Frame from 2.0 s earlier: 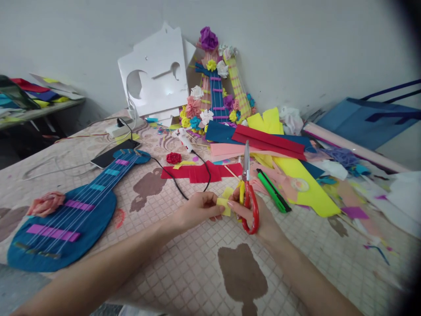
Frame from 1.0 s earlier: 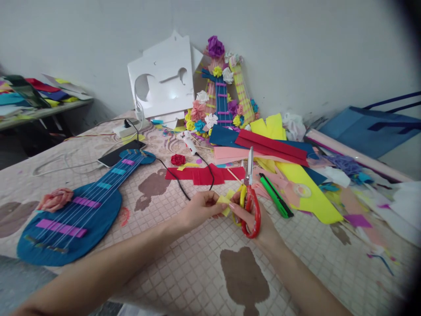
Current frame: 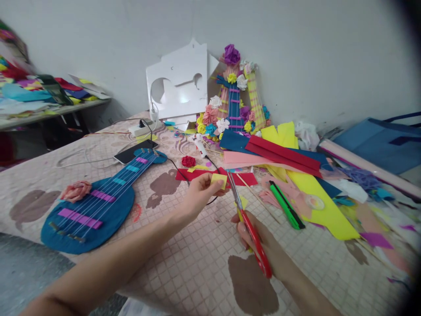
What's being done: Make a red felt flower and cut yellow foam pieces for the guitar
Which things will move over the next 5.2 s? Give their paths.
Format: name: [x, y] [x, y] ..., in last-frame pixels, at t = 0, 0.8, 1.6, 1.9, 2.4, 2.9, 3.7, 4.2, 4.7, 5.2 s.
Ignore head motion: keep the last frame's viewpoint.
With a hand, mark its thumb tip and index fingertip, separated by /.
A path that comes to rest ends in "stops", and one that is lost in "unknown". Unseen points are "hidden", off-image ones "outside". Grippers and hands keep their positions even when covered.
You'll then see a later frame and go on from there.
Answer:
left hand: [226, 180]/[225, 182] [227, 183]/[225, 186] [227, 183]/[226, 186] [227, 183]/[225, 184] [224, 178]/[221, 184] [224, 178]/[222, 182] [223, 176]/[220, 180] [223, 176]/[219, 181] [223, 179]/[217, 182] [223, 181]/[215, 183]
right hand: [236, 222]/[239, 229] [232, 226]/[238, 231] [229, 227]/[237, 230] [230, 227]/[237, 230] [233, 225]/[239, 230] [236, 227]/[239, 230] [236, 227]/[241, 230] [237, 226]/[246, 233] [238, 222]/[245, 233] [238, 228]/[242, 236]

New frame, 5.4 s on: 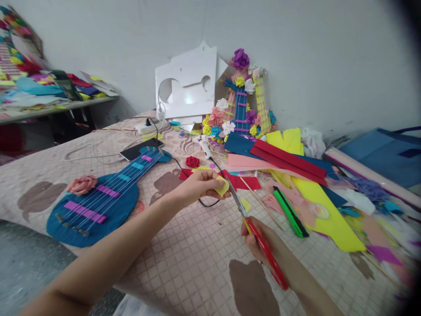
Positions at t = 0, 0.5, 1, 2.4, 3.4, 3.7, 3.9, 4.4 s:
right hand: [240, 232]/[246, 240] [246, 217]/[249, 234] [236, 229]/[238, 234] [233, 230]/[238, 235] [237, 232]/[239, 234] [238, 229]/[240, 235] [238, 232]/[241, 235] [238, 231]/[244, 237]

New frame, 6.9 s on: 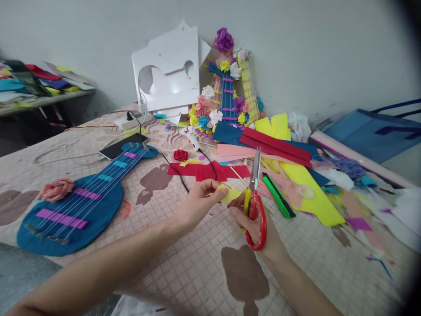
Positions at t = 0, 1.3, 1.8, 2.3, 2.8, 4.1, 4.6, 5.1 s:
red and yellow handled scissors: [254, 195] [233, 209] [232, 209] [232, 208] [247, 197] [255, 195] [244, 201] [235, 209]
small yellow foam piece: [224, 193] [209, 174] [209, 174] [209, 174] [221, 189] [228, 206] [221, 186] [211, 175]
left hand: [229, 189]/[223, 195] [214, 171]/[210, 176] [212, 171]/[207, 176] [213, 171]/[208, 176] [227, 187]/[218, 191] [236, 206]/[230, 205] [227, 185]/[217, 189] [215, 172]/[210, 173]
right hand: [230, 207]/[235, 206] [222, 220]/[229, 224] [220, 219]/[228, 223] [222, 217]/[228, 222] [229, 208]/[235, 210] [234, 206]/[238, 204] [237, 206]/[233, 212] [227, 220]/[232, 223]

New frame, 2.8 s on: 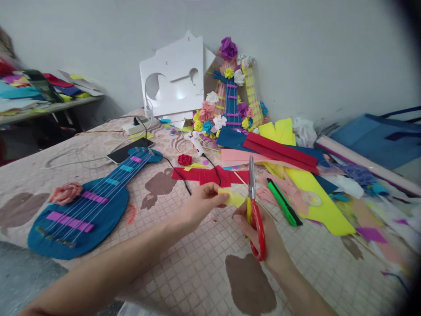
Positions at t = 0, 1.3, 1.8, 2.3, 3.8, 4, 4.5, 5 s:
red and yellow handled scissors: [253, 204] [261, 202] [249, 208] [240, 216] stops
small yellow foam piece: [226, 195] [233, 212] [226, 192] [216, 181] [215, 180] [214, 179] stops
left hand: [232, 194]/[223, 197] [241, 213]/[235, 212] [231, 191]/[222, 195] [220, 178]/[215, 179] [218, 177]/[214, 178] [218, 176]/[214, 178] stops
right hand: [234, 215]/[240, 217] [239, 213]/[243, 211] [242, 213]/[237, 218] [232, 226]/[236, 230] stops

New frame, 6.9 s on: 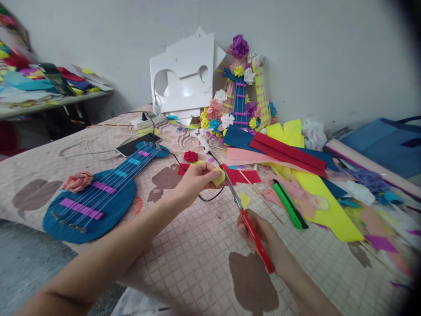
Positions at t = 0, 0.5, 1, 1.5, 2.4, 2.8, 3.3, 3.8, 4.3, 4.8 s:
red and yellow handled scissors: [244, 215] [265, 203] [269, 203] [284, 196] [282, 191] [281, 191] [282, 190] [274, 193] [273, 194] [279, 193]
small yellow foam piece: [218, 176] [239, 202] [219, 182] [214, 179] [206, 174] stops
small yellow foam square: [245, 199] [245, 199] [245, 199] [245, 199] [246, 200] [246, 199] [246, 197] [248, 201] [251, 206] [251, 205]
left hand: [224, 172]/[217, 175] [244, 199]/[237, 203] [224, 178]/[219, 182] [213, 171]/[216, 167] [243, 210]/[239, 204] [239, 204]/[236, 206] [239, 205]/[237, 206] [245, 206]/[247, 206] [248, 199]/[245, 201] [249, 203]/[239, 207]
right hand: [240, 217]/[245, 229] [239, 214]/[245, 211] [245, 211]/[250, 212] [258, 203]/[262, 205] [260, 198]/[265, 198] [260, 198]/[265, 198] [259, 198]/[265, 199] [262, 196]/[258, 206] [253, 205]/[259, 202] [261, 200]/[261, 203]

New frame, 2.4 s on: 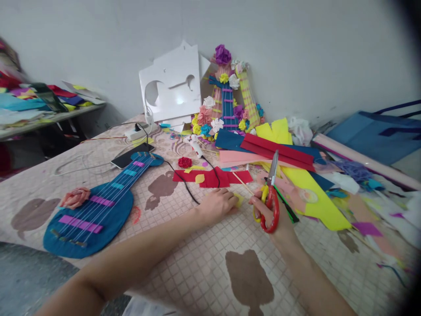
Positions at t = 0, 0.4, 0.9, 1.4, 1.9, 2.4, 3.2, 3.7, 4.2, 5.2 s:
red and yellow handled scissors: [270, 189] [269, 188] [269, 188] [262, 192] [262, 192] [266, 192] [266, 192] [265, 192] [254, 197] [263, 193]
left hand: [238, 210]/[234, 205] [233, 205]/[231, 207] [234, 206]/[232, 207] [237, 206]/[240, 206] [238, 200]/[237, 202] [240, 204]/[232, 207] [231, 210]/[238, 202] [234, 200]/[236, 202] [238, 201]/[232, 194] [231, 204]/[239, 195]
right hand: [251, 197]/[256, 197] [250, 197]/[256, 197] [250, 197]/[256, 198] [252, 195]/[250, 205] [245, 204]/[250, 201] [250, 200]/[252, 202] [248, 203]/[252, 201] [247, 205]/[250, 202] [239, 209]/[243, 208] [248, 205]/[251, 203]

